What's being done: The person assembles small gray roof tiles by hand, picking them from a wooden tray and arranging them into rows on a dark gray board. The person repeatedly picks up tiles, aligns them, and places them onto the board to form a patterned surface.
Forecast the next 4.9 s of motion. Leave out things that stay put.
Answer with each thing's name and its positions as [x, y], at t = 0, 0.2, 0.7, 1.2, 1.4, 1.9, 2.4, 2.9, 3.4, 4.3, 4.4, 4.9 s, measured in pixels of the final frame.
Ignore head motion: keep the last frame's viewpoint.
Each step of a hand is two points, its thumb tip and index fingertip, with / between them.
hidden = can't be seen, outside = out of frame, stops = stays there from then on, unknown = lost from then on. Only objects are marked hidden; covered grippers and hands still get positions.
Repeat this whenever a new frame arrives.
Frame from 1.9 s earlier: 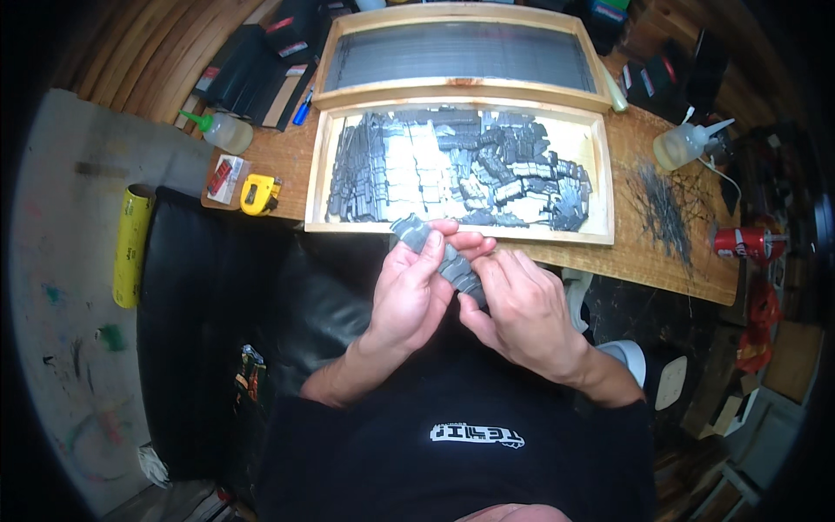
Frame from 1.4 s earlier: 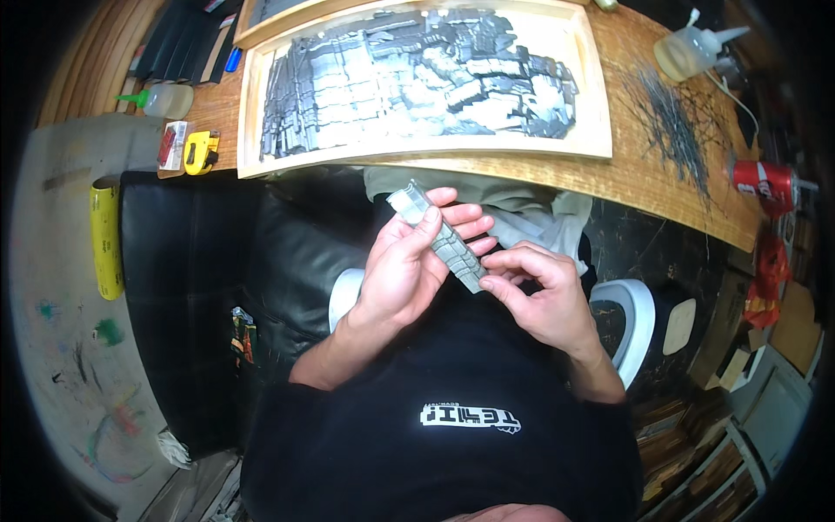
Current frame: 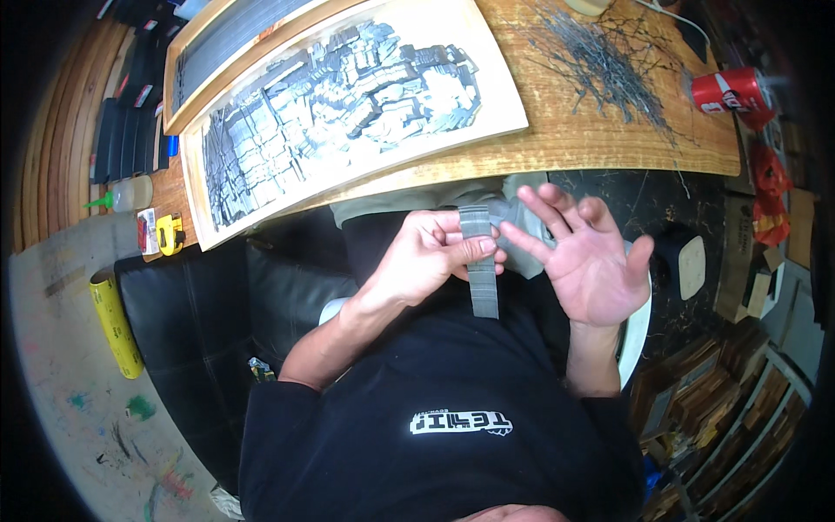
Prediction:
stack of thin gray tile strips: [480, 260] [479, 269] [478, 271] [486, 278] [485, 275] [496, 168] [485, 256] [479, 255] [483, 270] [451, 246] [449, 249] [444, 257]
white cloth rag: [522, 235] [522, 235] [522, 235] [522, 235] [522, 235] [522, 235] [522, 235] [512, 238] [498, 242] [504, 224] [504, 228] [497, 229]
left hand: [492, 242]/[499, 235] [492, 253]/[501, 244] [491, 257]/[499, 249] [497, 261]/[504, 255] [498, 261]/[505, 251] [499, 175]/[516, 156] [504, 260]/[509, 246] [491, 245]/[490, 238] [490, 252]/[494, 241] [461, 237]/[462, 227] [462, 242]/[464, 232] [452, 250]/[456, 239]
right hand: [637, 247]/[579, 214] [649, 226]/[579, 200] unknown

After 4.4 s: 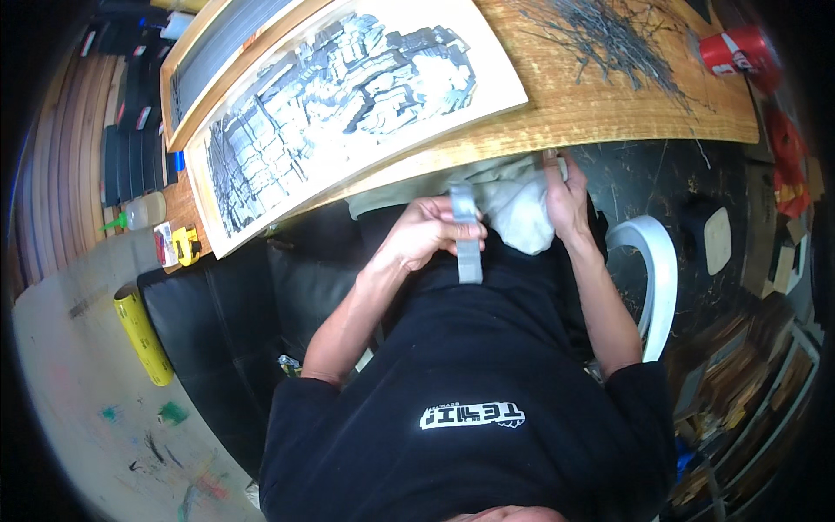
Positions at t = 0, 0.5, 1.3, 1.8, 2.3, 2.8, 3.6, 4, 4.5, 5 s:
stack of thin gray tile strips: [466, 235] [461, 243] [438, 236] [436, 234] [427, 242] [439, 209] [431, 197] [449, 201] [437, 226] [465, 228]
white cloth rag: [521, 209] [511, 212] [514, 198] [509, 200] [484, 218] [498, 204] [500, 222] [479, 229] [506, 216] [498, 215]
left hand: [478, 227]/[480, 216] [469, 236]/[472, 224] [445, 229]/[450, 220] [439, 220]/[444, 211] [429, 234]/[434, 220] [425, 187]/[434, 183] [409, 185]/[420, 182] [434, 190]/[443, 187] [416, 197]/[431, 199] [453, 199]/[474, 207]
right hand: [544, 148]/[539, 147] [528, 158]/[528, 154] [462, 209]/[460, 203] [459, 214]/[455, 209] [476, 182]/[484, 168] [500, 220]/[509, 210] [506, 218]/[503, 195] [472, 212]/[478, 188] [549, 218]/[555, 179] [494, 301]/[487, 284]

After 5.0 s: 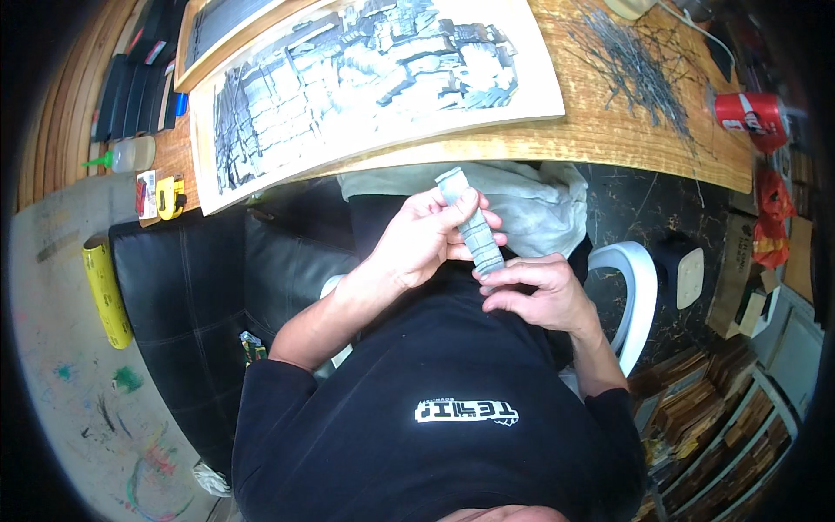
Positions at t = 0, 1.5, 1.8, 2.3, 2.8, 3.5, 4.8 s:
stack of thin gray tile strips: [471, 223] [460, 226] [464, 231] [478, 227] [480, 221] [478, 203] [425, 247]
left hand: [465, 192]/[483, 204] [458, 206]/[467, 197] [468, 212]/[477, 202] [486, 200]/[494, 197] [490, 200]/[496, 197] [484, 215]/[494, 194] [442, 253]/[447, 237]
right hand: [487, 299]/[483, 282] [503, 259]/[501, 247] [492, 291]/[491, 275] [469, 302]/[466, 280] [473, 296]/[468, 281] [469, 223]/[465, 177] [435, 251]/[425, 235]

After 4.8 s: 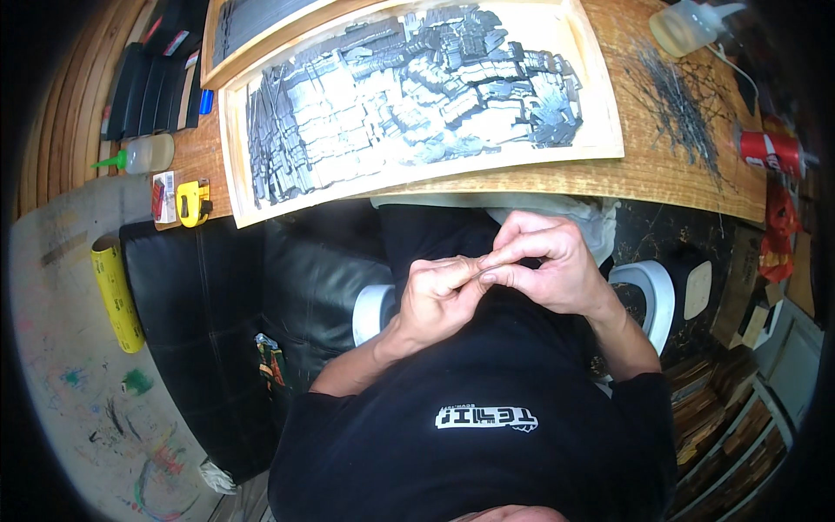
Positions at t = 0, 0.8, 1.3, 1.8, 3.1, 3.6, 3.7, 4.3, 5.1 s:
stack of thin gray tile strips: [478, 270] [481, 271] [483, 269] [491, 261] [506, 234] [494, 246] stops
left hand: [491, 275]/[497, 260] [498, 273]/[502, 254] [498, 272]/[502, 253] [505, 268]/[508, 247] [510, 229]/[525, 210] [503, 253]/[510, 235] [502, 252]/[510, 234] [507, 252]/[511, 234] [509, 246]/[515, 228]
right hand: [490, 276]/[482, 261] [497, 270]/[503, 263] [499, 267]/[507, 261] [512, 256]/[517, 250] [516, 230]/[513, 205] [504, 249]/[506, 234] [503, 249]/[506, 234] [507, 246]/[512, 235] [543, 225]/[545, 220]

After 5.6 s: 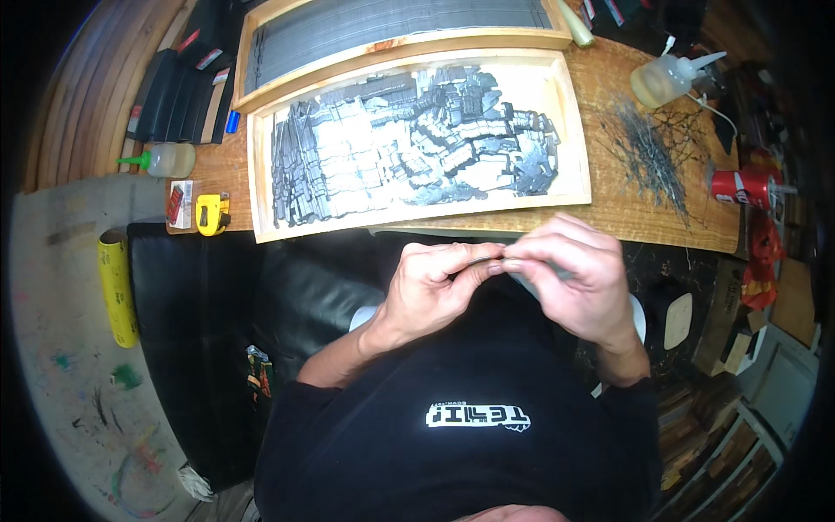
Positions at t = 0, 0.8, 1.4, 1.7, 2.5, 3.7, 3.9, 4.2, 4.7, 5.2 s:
stack of thin gray tile strips: [487, 260] [474, 276] [467, 282] [477, 259] [477, 285] [520, 271] [574, 319] [529, 264] [521, 286] [519, 286]
left hand: [491, 267]/[499, 249] [481, 277]/[486, 268] [483, 282]/[484, 271] [488, 274]/[492, 263] [478, 285]/[488, 277] [528, 278]/[532, 256] [509, 267]/[521, 245] [513, 236]/[536, 238] [532, 270]/[535, 262] [534, 279]/[535, 272]
right hand: [517, 262]/[517, 250] [473, 292]/[465, 261] [470, 290]/[468, 273] [479, 268]/[489, 247] [501, 300]/[524, 293] [512, 303]/[534, 307] [533, 305]/[554, 319] [522, 300]/[541, 307] [516, 320]/[531, 326] [525, 301]/[542, 285]

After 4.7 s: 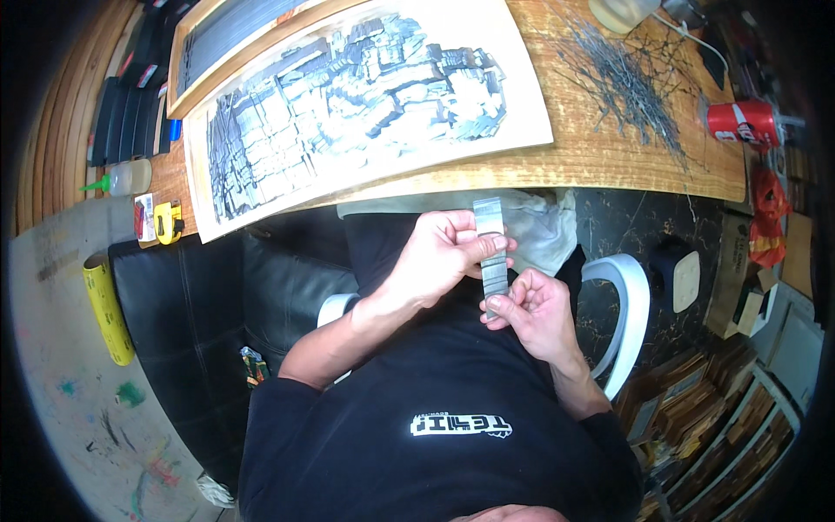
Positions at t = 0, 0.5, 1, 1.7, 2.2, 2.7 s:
stack of thin gray tile strips: [492, 256] [485, 256] [448, 155] [335, 199] [212, 52] [242, 34]
left hand: [501, 236]/[505, 227] [500, 245]/[504, 237] [474, 180]/[485, 165] [353, 178]/[369, 175] [198, 96]/[191, 85] [219, 112]/[196, 100]
right hand: [491, 296]/[510, 301] [494, 273]/[514, 252] [458, 173]/[449, 147] [302, 167]/[302, 152] [190, 13]/[197, 11] [215, 7]/[220, 8]

